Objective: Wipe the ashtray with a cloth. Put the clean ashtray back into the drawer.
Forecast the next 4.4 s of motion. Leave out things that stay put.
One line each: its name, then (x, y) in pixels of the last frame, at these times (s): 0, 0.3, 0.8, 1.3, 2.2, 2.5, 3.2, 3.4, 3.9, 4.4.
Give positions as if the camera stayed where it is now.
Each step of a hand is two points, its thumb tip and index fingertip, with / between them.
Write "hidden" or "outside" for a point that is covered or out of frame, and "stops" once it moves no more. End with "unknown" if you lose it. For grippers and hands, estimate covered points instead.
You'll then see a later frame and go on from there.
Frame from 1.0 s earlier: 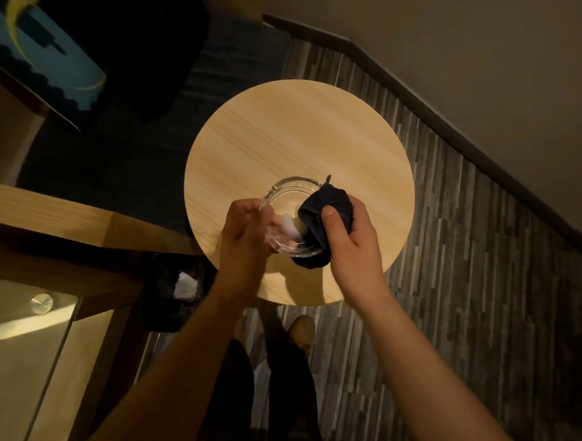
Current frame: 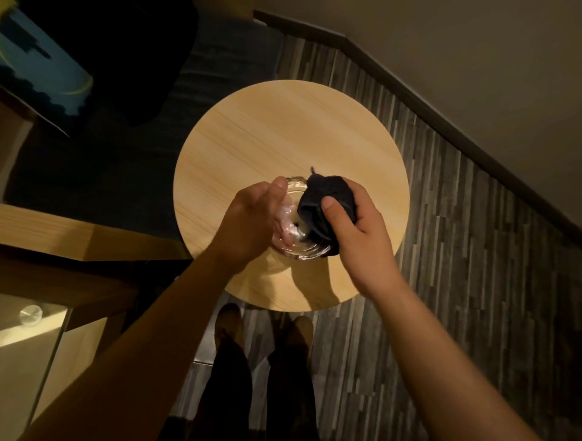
clear glass ashtray: (303, 218) (311, 218) (315, 211) (313, 215) (308, 221) (296, 219) (254, 219) (239, 220) (244, 232) (228, 250)
dark navy cloth: (326, 212) (336, 224) (336, 221) (318, 202) (307, 218) (287, 224) (351, 231) (332, 229) (302, 247) (288, 245)
left hand: (281, 179)/(288, 210) (304, 199)/(299, 210) (314, 216)/(291, 190) (288, 183)/(300, 199) (284, 196)/(296, 205) (262, 190)/(281, 203) (225, 188)/(242, 199) (202, 193)/(227, 202) (203, 209)/(233, 212) (166, 234)/(215, 224)
right hand: (327, 199)/(329, 180) (342, 211)/(341, 196) (345, 212)/(351, 195) (308, 227)/(326, 185) (305, 208)/(313, 200) (291, 233)/(276, 215) (363, 210)/(345, 208) (338, 225)/(334, 212) (288, 256)/(295, 233) (268, 257)/(262, 257)

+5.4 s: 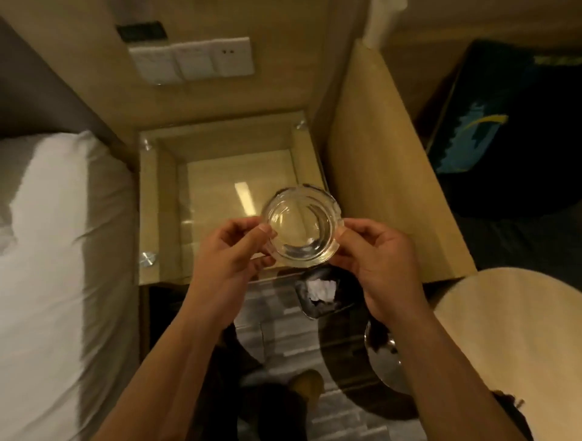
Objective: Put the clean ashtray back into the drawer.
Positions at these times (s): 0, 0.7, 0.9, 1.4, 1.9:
clear glass ashtray: (301, 225) (142, 164) (141, 150) (147, 135) (155, 139)
left hand: (267, 228)/(267, 224) (118, 169)/(123, 170) (113, 153)/(124, 155) (127, 138)/(133, 150) (134, 142)/(138, 150)
right hand: (336, 228)/(335, 221) (166, 162)/(172, 162) (165, 150)/(165, 147) (168, 137)/(163, 136) (173, 140)/(170, 141)

